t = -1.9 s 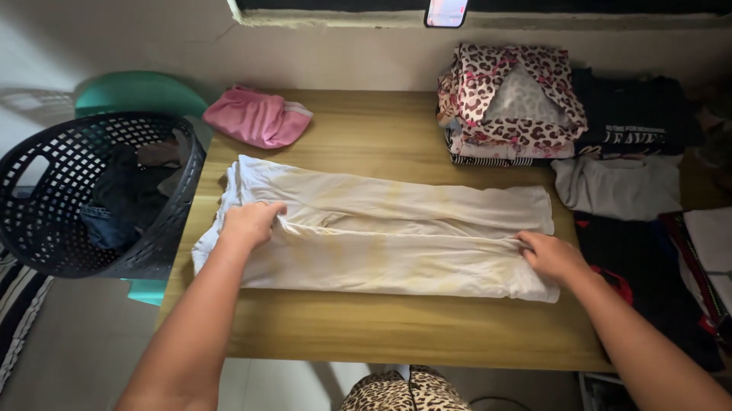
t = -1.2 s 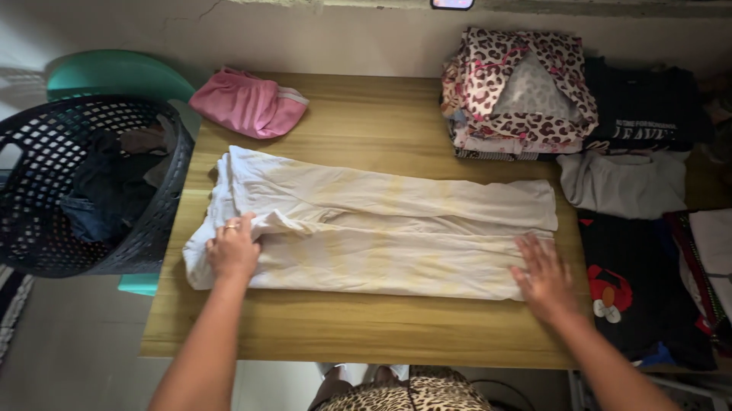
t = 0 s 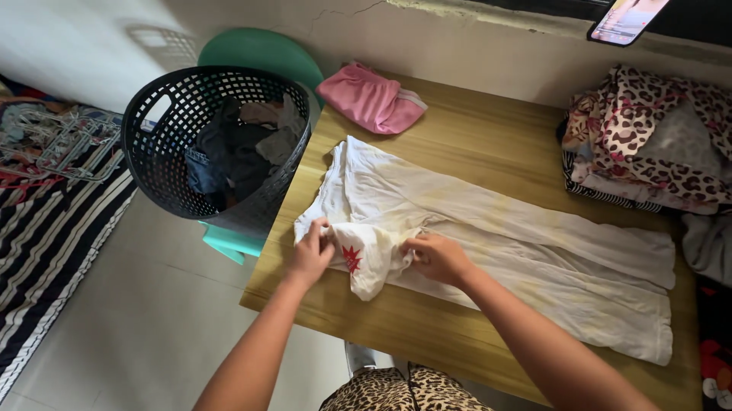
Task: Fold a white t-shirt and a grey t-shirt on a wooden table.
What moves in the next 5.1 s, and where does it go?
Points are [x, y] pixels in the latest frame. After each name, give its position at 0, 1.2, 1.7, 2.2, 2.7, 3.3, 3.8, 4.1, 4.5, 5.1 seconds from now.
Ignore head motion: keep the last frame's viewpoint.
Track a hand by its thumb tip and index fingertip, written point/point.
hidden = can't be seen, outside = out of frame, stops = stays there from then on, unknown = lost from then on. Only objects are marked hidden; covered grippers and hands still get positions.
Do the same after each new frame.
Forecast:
left hand: [332, 242]/[326, 223] [347, 259]/[362, 221] [335, 246]/[354, 210] [361, 199]/[359, 173] [355, 173]/[362, 168] [370, 200]/[372, 191] [367, 168]/[362, 157] [371, 187]/[377, 178] [360, 177]/[383, 160] [374, 206]/[380, 189]
right hand: [415, 257]/[404, 249] [419, 274]/[413, 263] [424, 264]/[418, 259] [416, 232]/[407, 223] [430, 191]/[425, 194] [412, 210]/[409, 201] [439, 183]/[450, 178] [414, 216]/[428, 195] [436, 194]/[434, 191] [436, 220]/[439, 207]

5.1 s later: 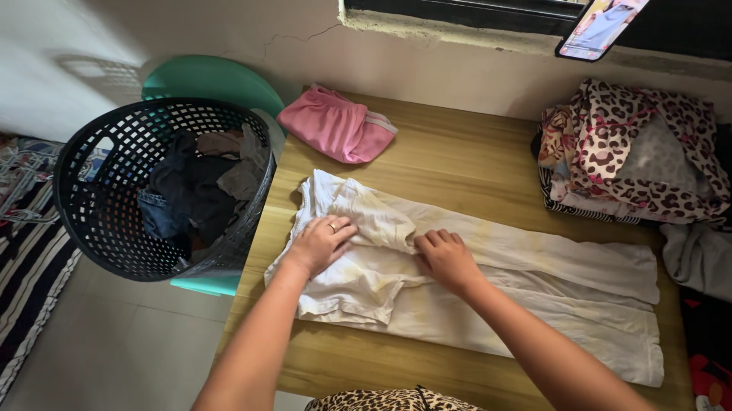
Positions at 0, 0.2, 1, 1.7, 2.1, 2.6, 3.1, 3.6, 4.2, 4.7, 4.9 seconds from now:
left hand: [350, 247]/[354, 228] [337, 236]/[357, 223] [323, 252]/[340, 240] [313, 251]/[336, 237] [307, 252]/[327, 239] [307, 264]/[323, 243] [424, 250]/[428, 223] [419, 251]/[421, 221] [418, 248]/[419, 218] [423, 256]/[423, 228] [422, 257]/[422, 228]
right hand: [417, 258]/[419, 244] [421, 249]/[420, 240] [425, 271]/[408, 250] [598, 278]/[580, 257] [652, 300]/[633, 281] [669, 327]/[655, 302] [589, 251]/[587, 234] [644, 268]/[657, 271] [638, 305]/[684, 294] [629, 307]/[659, 305] [623, 297]/[613, 300]

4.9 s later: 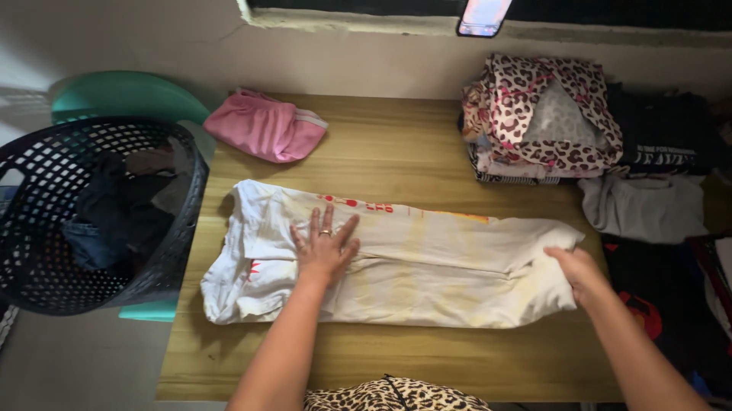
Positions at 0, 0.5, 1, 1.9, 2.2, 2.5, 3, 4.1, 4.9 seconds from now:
white t-shirt with red print: [395, 263] [323, 255] [303, 259] [314, 255] [314, 256] [313, 259] [310, 258] [325, 258] [261, 258]
left hand: [358, 239]/[356, 212] [247, 229]/[265, 224] [256, 244]/[265, 240] [257, 245]/[226, 237] [226, 255]/[224, 259] [222, 254]/[219, 260] [290, 268]/[287, 232] [310, 280]/[317, 236] [237, 222]/[246, 220]
right hand: [545, 248]/[540, 253] [309, 215]/[316, 201] [300, 237]/[297, 213] [376, 213]/[382, 208] [381, 214]/[388, 212] [373, 212]/[377, 205] [321, 229]/[316, 203] [394, 243]/[399, 240] [237, 277]/[230, 258]

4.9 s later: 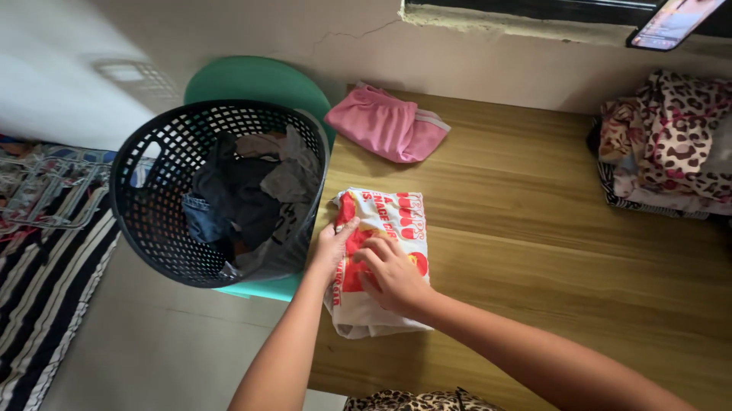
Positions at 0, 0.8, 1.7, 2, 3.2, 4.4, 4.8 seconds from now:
white t-shirt with red print: [380, 260] [385, 260] [417, 242] [412, 239] [455, 163] [435, 250] [474, 277]
left hand: [354, 219]/[357, 217] [361, 229]/[356, 204] [411, 281]/[428, 233] [422, 250]/[425, 209] [378, 197]/[390, 185] [417, 252]/[403, 198] [441, 265]/[451, 234]
right hand: [363, 278]/[358, 257] [385, 352]/[352, 299] [468, 302]/[471, 298] [434, 253]/[439, 225] [512, 198]/[505, 188] [456, 238]/[490, 205] [495, 270]/[501, 240]

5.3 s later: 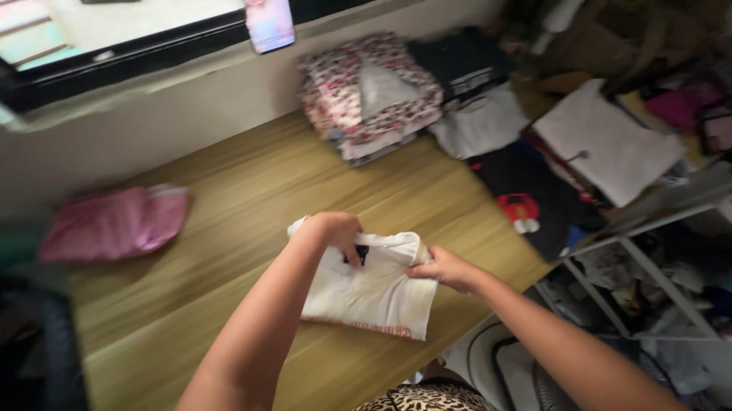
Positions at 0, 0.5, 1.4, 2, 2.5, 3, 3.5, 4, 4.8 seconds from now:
white t-shirt with red print: [366, 283] [523, 165] [613, 116] [606, 117] [597, 121] [598, 121] hidden hidden hidden
grey t-shirt: [43, 335] [43, 335] [43, 335] [43, 335] [43, 335] [43, 335] [43, 335] [43, 335] [67, 354]
left hand: [353, 270]/[357, 238] [512, 154]/[517, 127] [576, 148]/[608, 126] [530, 134]/[565, 136] [514, 145]/[555, 137] [450, 163]/[458, 151] [241, 242]/[242, 232] [0, 364]/[2, 354] [70, 399]/[67, 395]
right hand: [408, 273]/[399, 255] [559, 177]/[548, 172] [601, 153]/[626, 125] [569, 187]/[567, 153] [559, 193]/[561, 151] [462, 188]/[452, 159] [288, 264]/[264, 252] [56, 367]/[16, 369] [26, 363]/[37, 364]

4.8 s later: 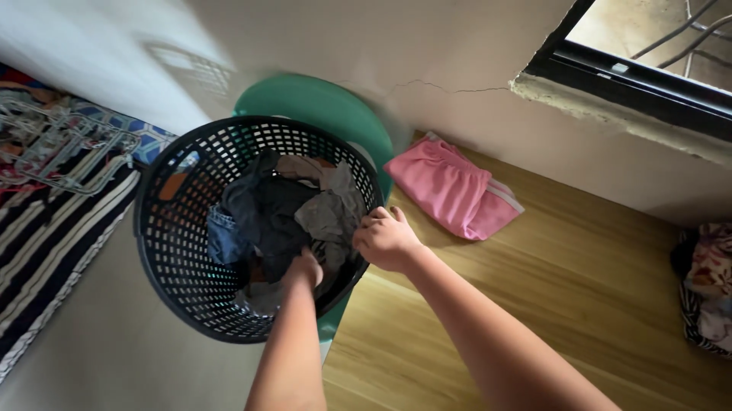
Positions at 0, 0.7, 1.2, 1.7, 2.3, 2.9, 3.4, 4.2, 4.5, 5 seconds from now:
grey t-shirt: [327, 223] [339, 234] [463, 295] [511, 340] [515, 400] outside [593, 397] outside outside outside
left hand: [310, 259]/[305, 250] [370, 207]/[358, 219] [566, 321]/[535, 279] [565, 386]/[564, 338] [599, 386]/[606, 356] [552, 368]/[534, 334] [468, 308]/[491, 286] [469, 301]/[477, 303] [490, 377]/[474, 380] [471, 271]/[469, 261]
right hand: [361, 244]/[360, 247] [370, 262]/[364, 235] [559, 286]/[519, 283] [567, 327]/[572, 298] [560, 340]/[564, 310] [677, 368]/[669, 350] [709, 373]/[695, 354] outside/[703, 357] outside outside

